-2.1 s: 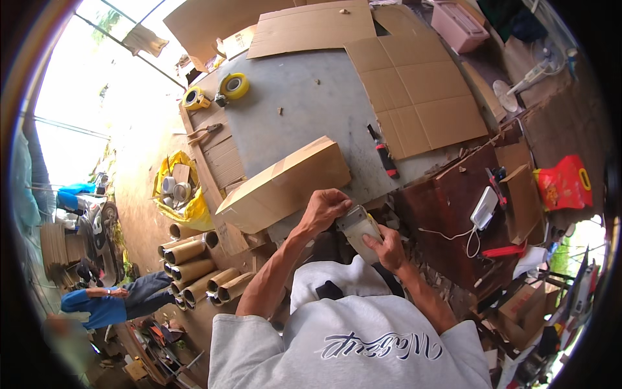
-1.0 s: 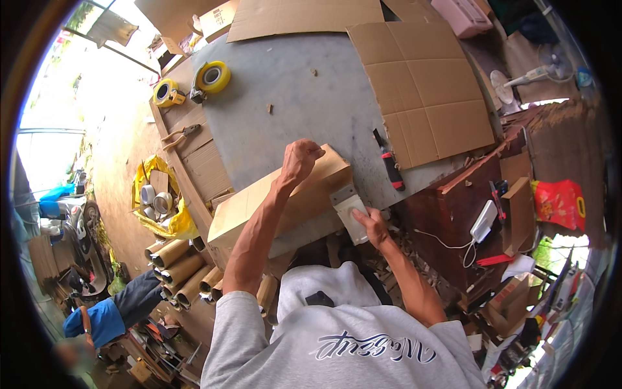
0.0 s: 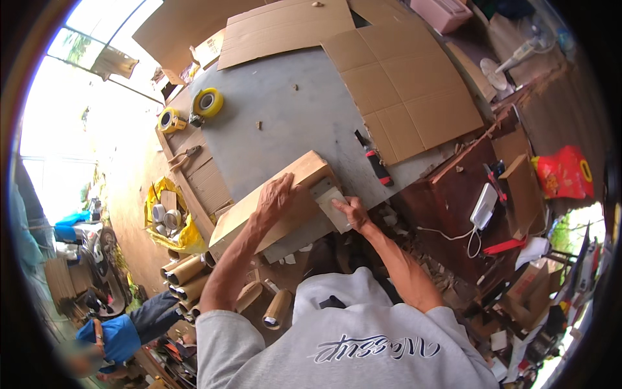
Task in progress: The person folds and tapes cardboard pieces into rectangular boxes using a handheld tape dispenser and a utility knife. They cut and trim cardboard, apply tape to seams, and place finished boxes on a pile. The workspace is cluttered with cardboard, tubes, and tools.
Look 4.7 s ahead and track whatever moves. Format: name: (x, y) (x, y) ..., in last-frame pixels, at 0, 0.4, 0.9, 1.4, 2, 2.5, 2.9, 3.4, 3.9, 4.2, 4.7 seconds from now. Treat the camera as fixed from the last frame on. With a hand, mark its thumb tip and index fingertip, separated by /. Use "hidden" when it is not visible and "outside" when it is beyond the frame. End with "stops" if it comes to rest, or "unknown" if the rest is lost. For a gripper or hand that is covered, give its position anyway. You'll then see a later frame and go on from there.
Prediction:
long brown cardboard box: (276, 206) (288, 214) (289, 214) (279, 190) (284, 191) (284, 194) (291, 215) (296, 212) (294, 211) (286, 197) (281, 180)
white handheld tape dispenser: (332, 203) (349, 220) (357, 239) (354, 233) (344, 212) (343, 207) (357, 216) (367, 237) (368, 243) (363, 233) (342, 200)
left hand: (301, 184)/(295, 176) (313, 195)/(307, 189) (303, 178)/(299, 178) (284, 142)/(274, 157) (322, 153)/(318, 151) (285, 192)/(277, 182) (296, 209)/(285, 206) (295, 207)/(284, 205) (282, 190)/(271, 196) (268, 169)/(248, 185) (272, 155)/(264, 163)
right hand: (335, 203)/(334, 207) (351, 219)/(350, 223) (361, 239)/(359, 240) (357, 230)/(355, 233) (346, 211)/(344, 215) (344, 205)/(344, 211) (359, 214)/(359, 217) (370, 235)/(368, 237) (371, 241)/(369, 244) (365, 231)/(364, 235) (343, 194)/(344, 202)

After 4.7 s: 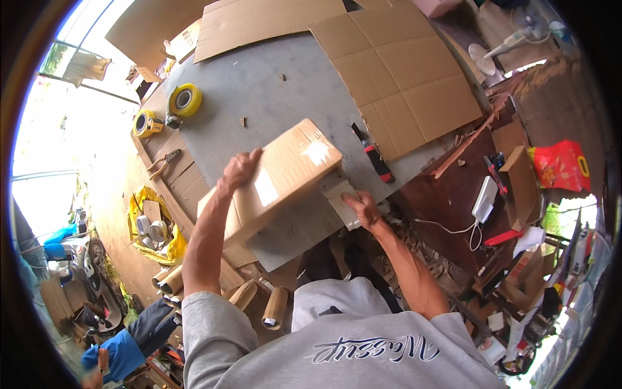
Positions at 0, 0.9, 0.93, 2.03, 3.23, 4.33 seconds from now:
long brown cardboard box: (272, 180) (290, 208) (290, 209) (260, 157) (290, 211) (283, 193)
white handheld tape dispenser: (343, 201) (358, 227) (361, 233) (328, 184) (361, 246) (347, 198)
left hand: (261, 154)/(252, 162) (293, 193)/(286, 187) (293, 193)/(286, 187) (248, 115)/(237, 132) (296, 184)/(290, 182) (283, 148)/(272, 154)
right hand: (345, 195)/(344, 203) (362, 227)/(359, 229) (363, 230)/(360, 232) (331, 178)/(333, 189) (367, 249)/(364, 248) (351, 192)/(354, 202)

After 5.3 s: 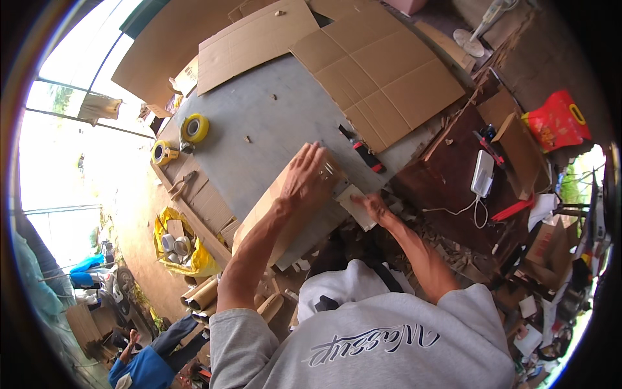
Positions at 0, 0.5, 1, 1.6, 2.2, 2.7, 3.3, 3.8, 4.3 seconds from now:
white handheld tape dispenser: (355, 204) (358, 205) (383, 217) (446, 156) (455, 156) stops
white printed shipping label: (485, 173) (485, 173) (485, 173) (485, 173) (475, 153) (357, 243) (349, 298) (343, 309) (350, 266)
left hand: (324, 174)/(322, 155) (323, 195)/(336, 178) (334, 222)/(336, 216) (290, 253)/(291, 248) (344, 228)/(342, 221) (348, 257)/(349, 252) (339, 301)/(342, 296) (333, 313)/(335, 309) (338, 287)/(336, 283)
right hand: (353, 198)/(363, 209) (347, 195)/(353, 196) (382, 209)/(394, 219) (446, 156)/(457, 161) (476, 157)/(476, 157) (358, 237)/(356, 233) (348, 295)/(343, 280) (337, 302)/(339, 300) (351, 241)/(357, 239)

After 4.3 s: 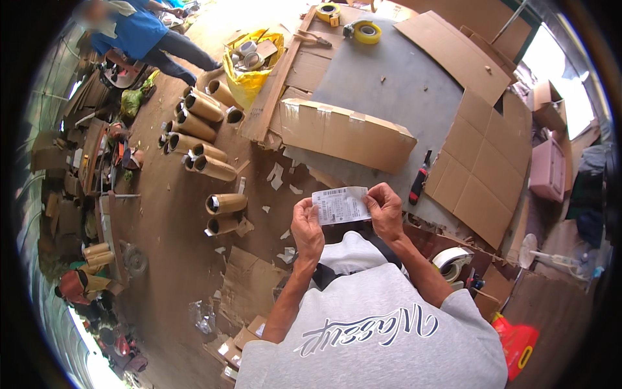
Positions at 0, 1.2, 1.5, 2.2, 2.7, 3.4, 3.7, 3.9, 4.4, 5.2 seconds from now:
white printed shipping label: (341, 205) (367, 216) (375, 211) (373, 218) (360, 208) (342, 198) (342, 197) (346, 197) (355, 206) (374, 193)
left hand: (314, 205)/(315, 203) (350, 214)/(352, 215) (343, 217)/(345, 217) (352, 220)/(354, 222) (351, 213)/(354, 216) (355, 208)/(355, 212) (356, 207)/(356, 211) (355, 207)/(354, 211) (339, 206)/(341, 206) (364, 199)/(366, 189)
right hand: (364, 196)/(368, 200) (362, 199)/(367, 196) (370, 193)/(375, 194) (367, 199)/(371, 201) (359, 200)/(363, 199) (357, 214)/(357, 212) (361, 210)/(358, 211) (360, 211)/(359, 214) (375, 193)/(373, 198) (389, 189)/(383, 193)

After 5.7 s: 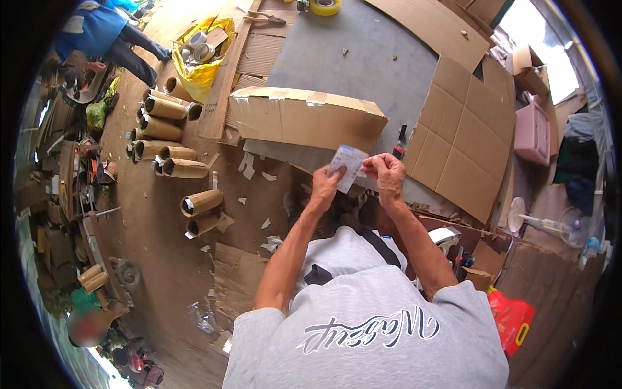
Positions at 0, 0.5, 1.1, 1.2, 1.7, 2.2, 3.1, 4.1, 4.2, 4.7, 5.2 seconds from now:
white printed shipping label: (347, 167) (343, 135) (340, 136) (340, 135) (342, 137) (338, 136) (338, 134) (341, 123) (338, 124) stops
left hand: (345, 167)/(346, 170) (342, 134)/(341, 135) (342, 131)/(342, 134) (342, 131)/(342, 133) (341, 137)/(338, 135) (335, 138)/(334, 137) (333, 149)/(331, 153) (328, 118)/(335, 99) stops
right hand: (375, 155)/(369, 160) (361, 126)/(370, 108) (337, 117)/(350, 110) (342, 119)/(347, 109) (360, 121)/(344, 106) (357, 118)/(347, 105) (339, 136)/(330, 130) (347, 143)/(343, 144) (341, 146)/(338, 149) (323, 144)/(323, 144) (332, 140)/(329, 137)

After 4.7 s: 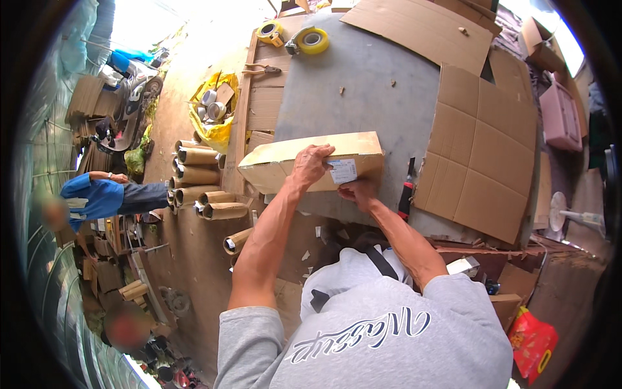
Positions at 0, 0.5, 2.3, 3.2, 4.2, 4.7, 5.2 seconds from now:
long brown cardboard box: (311, 163) (314, 161) (320, 168) (206, 274) (211, 330) (220, 348) (242, 372)
white printed shipping label: (342, 171) (345, 169) (359, 172) hidden hidden hidden (225, 372)
left hand: (330, 168)/(333, 147) (332, 166)/(336, 146) (263, 175)/(267, 178) (174, 331)/(180, 319) (246, 362)/(239, 354) (250, 375)/(244, 371) outside/(269, 384)
right hand: (339, 186)/(340, 185) (346, 181)/(344, 179) (400, 135)/(392, 139) (189, 200)/(189, 205) (170, 311)/(175, 313) (180, 336)/(185, 335) (216, 372)/(221, 370)

